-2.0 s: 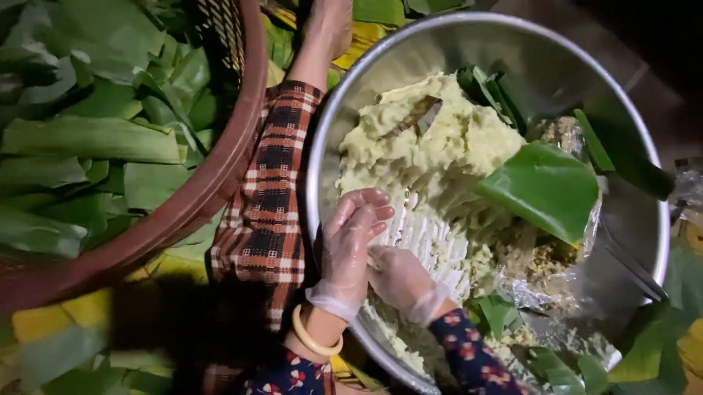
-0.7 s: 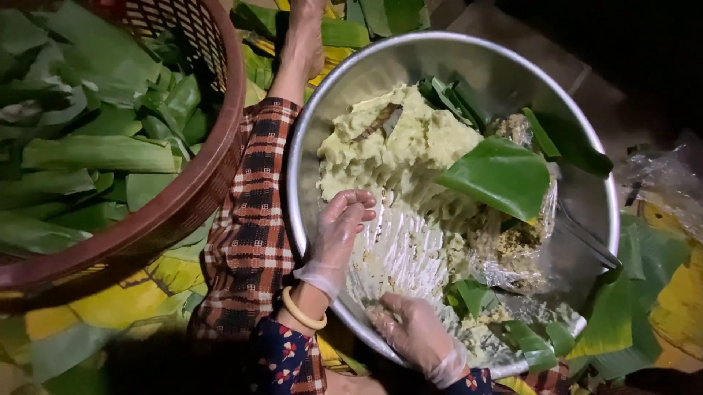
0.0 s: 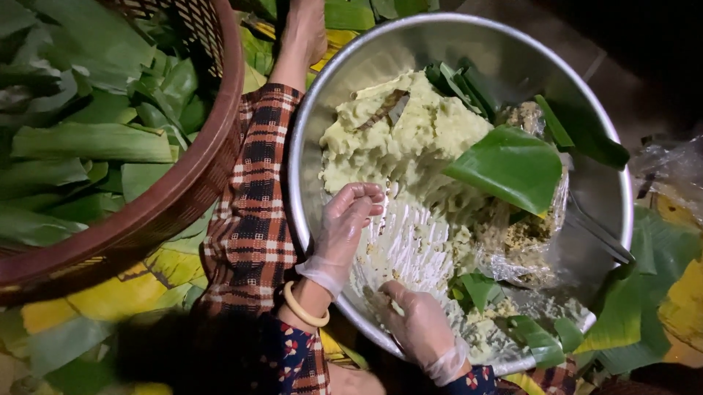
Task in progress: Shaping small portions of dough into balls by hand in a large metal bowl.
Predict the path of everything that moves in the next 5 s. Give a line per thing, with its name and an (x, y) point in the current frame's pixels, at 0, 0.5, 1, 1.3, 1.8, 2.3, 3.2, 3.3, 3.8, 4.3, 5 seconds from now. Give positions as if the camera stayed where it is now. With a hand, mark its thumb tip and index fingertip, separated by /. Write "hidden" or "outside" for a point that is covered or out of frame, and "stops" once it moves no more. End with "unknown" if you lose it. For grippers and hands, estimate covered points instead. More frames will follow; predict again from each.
right hand: (379, 306)/(378, 296) (383, 305)/(375, 274) (381, 304)/(378, 293) stops

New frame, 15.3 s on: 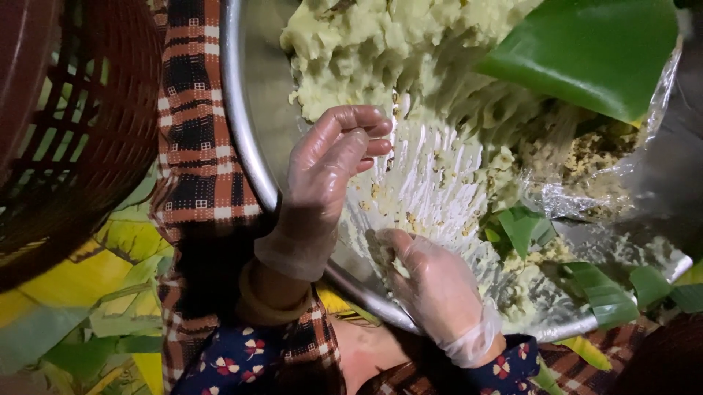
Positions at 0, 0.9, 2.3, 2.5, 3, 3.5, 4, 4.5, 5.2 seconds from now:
small portion of pale green dough: (400, 267) (402, 271) (401, 205) (387, 202) (363, 177) (359, 183) (368, 172) (395, 168) (392, 173)
left hand: (359, 146)/(381, 122) (355, 134)/(370, 113) (406, 169)/(413, 149) (391, 148)/(404, 132) (367, 167)/(365, 129) (355, 157)/(358, 131) (363, 145)/(367, 119) (382, 142)/(396, 122) (378, 160)/(398, 124)
right hand: (386, 268)/(381, 243) (380, 268)/(374, 252) (398, 196)/(394, 173) (366, 228)/(368, 182) (446, 145)/(428, 94) (426, 157)/(422, 123) (577, 141)/(588, 144) (574, 153)/(563, 151) (409, 165)/(439, 141)

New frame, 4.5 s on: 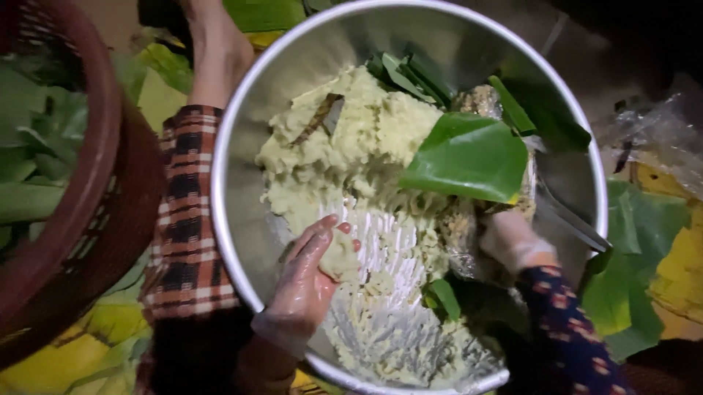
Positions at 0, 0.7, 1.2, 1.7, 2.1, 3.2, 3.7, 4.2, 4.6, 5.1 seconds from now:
small portion of pale green dough: (337, 256) (333, 261) (320, 257) (329, 276) (369, 283) (361, 276) (367, 276) (326, 248) (368, 273) (356, 271)
left hand: (324, 236)/(337, 218) (320, 252)/(335, 222) (325, 250)/(333, 218) (325, 256)/(327, 231) (365, 263)/(372, 219) (357, 279)/(365, 247) (364, 277)/(370, 251) (333, 258)/(325, 225) (338, 256)/(378, 257) (334, 248)/(361, 247)
right hand: (488, 230)/(480, 228) (339, 256)/(374, 230) (310, 277)/(326, 219) (340, 303)/(335, 259) (364, 292)/(372, 231) (427, 301)/(423, 266) (361, 296)/(375, 251) (407, 281)/(401, 270) (380, 260)/(370, 241) (363, 302)/(373, 262)

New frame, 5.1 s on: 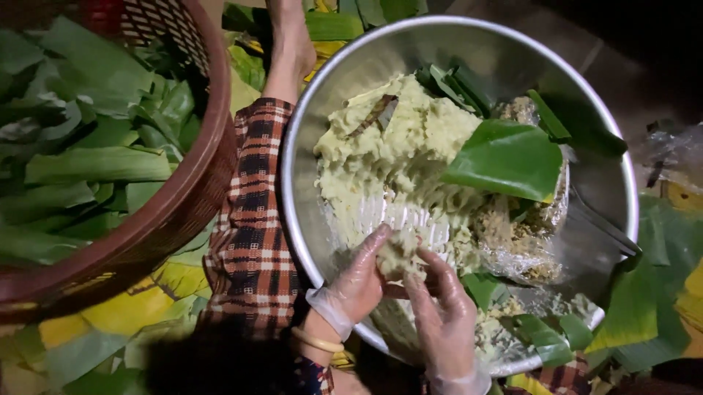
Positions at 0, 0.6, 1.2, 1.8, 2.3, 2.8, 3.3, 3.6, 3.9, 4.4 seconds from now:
small portion of pale green dough: (401, 257) (394, 258) (387, 263) (382, 266) (387, 267) (381, 270) stops
right hand: (407, 284)/(418, 251) (385, 273)/(402, 231) (381, 278)/(379, 246) (376, 282)/(381, 239) (378, 277)/(365, 264) (374, 281)/(367, 260) (372, 287)/(363, 273) (374, 286)/(368, 265) stops

